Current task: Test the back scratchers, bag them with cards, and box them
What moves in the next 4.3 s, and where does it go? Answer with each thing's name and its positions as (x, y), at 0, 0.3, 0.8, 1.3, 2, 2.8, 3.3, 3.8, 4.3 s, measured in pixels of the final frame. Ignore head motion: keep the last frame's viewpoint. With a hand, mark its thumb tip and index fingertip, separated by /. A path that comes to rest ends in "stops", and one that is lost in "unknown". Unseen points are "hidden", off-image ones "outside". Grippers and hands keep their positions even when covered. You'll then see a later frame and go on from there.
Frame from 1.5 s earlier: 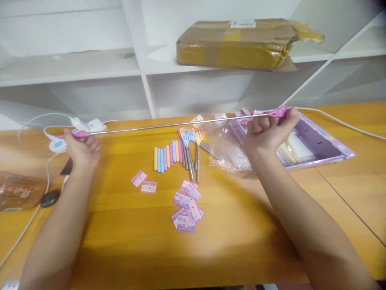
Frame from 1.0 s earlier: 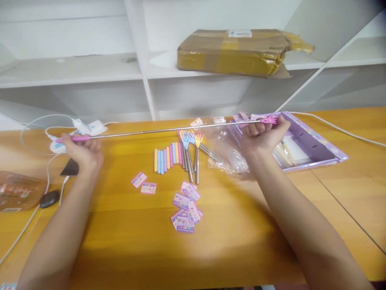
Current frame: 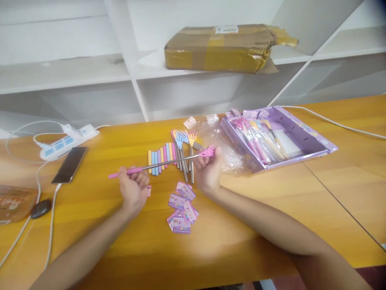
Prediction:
pink telescopic back scratcher: (163, 164) (162, 167) (159, 178) (157, 178) (177, 171) (172, 159) (170, 157) (180, 162) (180, 161)
clear plastic sleeve bag: hidden hidden hidden hidden hidden (212, 138) (203, 133) (148, 147) (126, 173)
left hand: (123, 159)/(130, 180) (119, 162)/(131, 183) (137, 171)/(145, 192) (136, 171)/(146, 191) (147, 177)/(162, 195) (166, 176)/(171, 167) (165, 178)/(169, 184) (172, 188)/(172, 193) (172, 184)/(172, 193)
right hand: (218, 143)/(210, 161) (219, 146)/(209, 164) (199, 165)/(189, 187) (195, 165)/(187, 188) (211, 143)/(206, 162) (204, 140)/(220, 142) (209, 124)/(211, 131) (170, 174)/(173, 176) (179, 159)/(177, 164)

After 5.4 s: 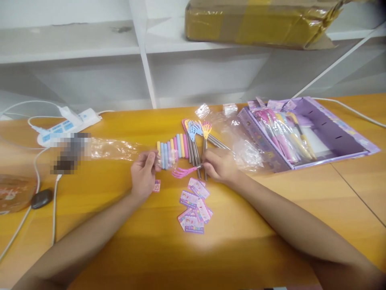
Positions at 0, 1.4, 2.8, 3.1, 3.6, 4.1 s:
pink telescopic back scratcher: (202, 166) (202, 156) (196, 157) (194, 158) (171, 158) (162, 160)
clear plastic sleeve bag: (124, 151) (120, 156) (118, 162) (123, 160) (123, 159) (134, 155)
right hand: (203, 163)/(205, 166) (200, 159)/(202, 153) (197, 158)/(204, 161) (197, 159)/(200, 159) (196, 160)/(193, 153) (190, 168)/(186, 163)

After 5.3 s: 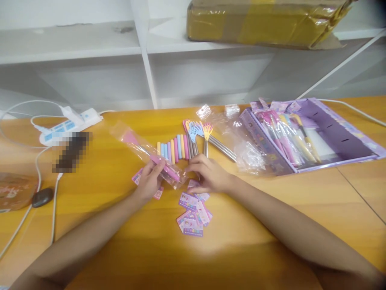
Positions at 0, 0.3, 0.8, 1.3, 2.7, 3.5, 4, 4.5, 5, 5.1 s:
pink telescopic back scratcher: (151, 155) (156, 157) (157, 157) (158, 156) (158, 153) (157, 156) (157, 156) (158, 154) (171, 156) (172, 157)
clear plastic sleeve bag: (148, 153) (152, 152) (153, 153) (155, 152) (152, 146) (151, 151) (152, 150) (154, 150) (167, 147) (169, 147)
left hand: (165, 160)/(165, 166) (167, 160)/(166, 166) (168, 160)/(167, 167) (168, 162)/(168, 170) (180, 178)/(179, 181) (186, 188)/(184, 181) (186, 189)/(182, 189) (185, 186)/(181, 183) (181, 191)/(182, 184) (180, 193)/(184, 187)
right hand: (186, 191)/(185, 171) (183, 190)/(182, 181) (183, 195)/(180, 188) (182, 198)/(179, 192) (180, 188)/(179, 182) (183, 186)/(187, 175) (183, 187)/(193, 189) (185, 182)/(188, 187) (186, 176)/(183, 173) (185, 179)/(183, 175)

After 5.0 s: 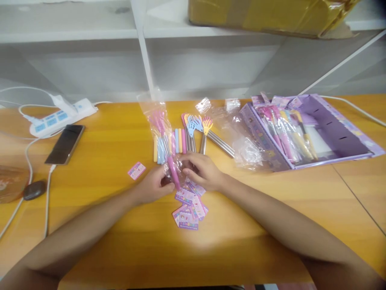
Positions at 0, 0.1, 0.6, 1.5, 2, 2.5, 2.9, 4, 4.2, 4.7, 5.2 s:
pink telescopic back scratcher: (167, 151) (169, 151) (159, 151) (165, 154) (176, 158) (168, 214) (171, 218) (170, 228) (171, 223) (171, 224) (172, 226)
clear plastic sleeve bag: (163, 141) (166, 141) (158, 147) (166, 151) (178, 152) (166, 218) (170, 213) (170, 224) stops
pink and purple label card: (185, 197) (185, 197) (185, 197) (180, 197) (191, 154) (179, 166) (174, 177) (181, 157) (179, 159) (179, 159) (179, 164)
left hand: (177, 185)/(178, 179) (176, 187)/(180, 181) (165, 177)/(166, 175) (163, 181)/(163, 183) (166, 186)/(166, 191) (161, 159)/(167, 166) (172, 163)/(167, 157) (171, 179)/(179, 166) (168, 180)/(180, 160) (169, 177)/(178, 157) (169, 179)/(180, 156)
right hand: (182, 171)/(180, 168) (181, 173)/(179, 169) (185, 188)/(192, 182) (184, 200)/(183, 193) (188, 157)/(188, 170) (176, 167)/(169, 174) (172, 179)/(175, 193) (186, 159)/(179, 147) (187, 159)/(177, 149) (184, 160)/(180, 154) (187, 161)/(177, 158)

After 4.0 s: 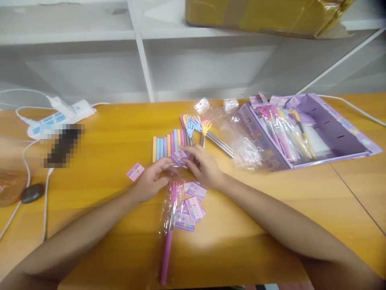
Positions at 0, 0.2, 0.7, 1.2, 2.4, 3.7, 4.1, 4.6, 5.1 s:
pink telescopic back scratcher: (170, 230) (170, 224) (170, 226) (171, 228) (171, 226) (173, 219) (172, 223) (171, 227) (171, 227)
clear plastic sleeve bag: (169, 226) (169, 222) (169, 222) (171, 224) (170, 222) (171, 217) (171, 221) (170, 224) (170, 224)
pink and purple label card: (180, 158) (178, 160) (178, 160) (178, 165) (176, 169) (176, 165) (176, 164) (178, 168) (179, 171)
left hand: (170, 180)/(178, 167) (167, 181)/(179, 161) (168, 179)/(177, 158) (169, 180)/(179, 157) (169, 178)/(178, 156) (174, 171)/(178, 160) (174, 165)/(173, 167) (177, 170)/(176, 168) (177, 172)/(178, 167)
right hand: (185, 160)/(178, 148) (186, 160)/(176, 150) (183, 160)/(179, 155) (186, 162)/(176, 159) (188, 161)/(183, 151) (185, 164)/(175, 165) (183, 173)/(173, 174) (180, 172)/(174, 161) (188, 173)/(174, 161)

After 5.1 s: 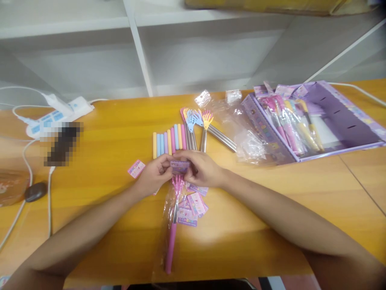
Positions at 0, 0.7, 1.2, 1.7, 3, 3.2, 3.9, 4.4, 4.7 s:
pink telescopic back scratcher: (173, 223) (189, 204) (340, 103) (284, 126) (287, 126) stops
clear plastic sleeve bag: (172, 221) (187, 204) (347, 91) (283, 121) (286, 122) stops
pink and purple label card: (180, 167) (158, 151) outside (276, 88) (281, 83) stops
yellow-claw metal back scratcher: (204, 140) (204, 140) (204, 140) (204, 140) (204, 140) (204, 140) (216, 136) (228, 129) (240, 122)
left hand: (177, 169)/(179, 163) (171, 164)/(165, 153) (174, 174)/(173, 156) (174, 169)/(176, 159) (178, 181)/(177, 182) (178, 181)/(177, 182) (144, 144)/(143, 143) (150, 146)/(144, 138) (152, 148)/(146, 138)
right hand: (189, 169)/(174, 157) (182, 179)/(185, 182) (314, 116)/(302, 126) (295, 124)/(294, 119) (219, 158)/(213, 159) (215, 160)/(206, 153) (218, 157)/(215, 143) unknown

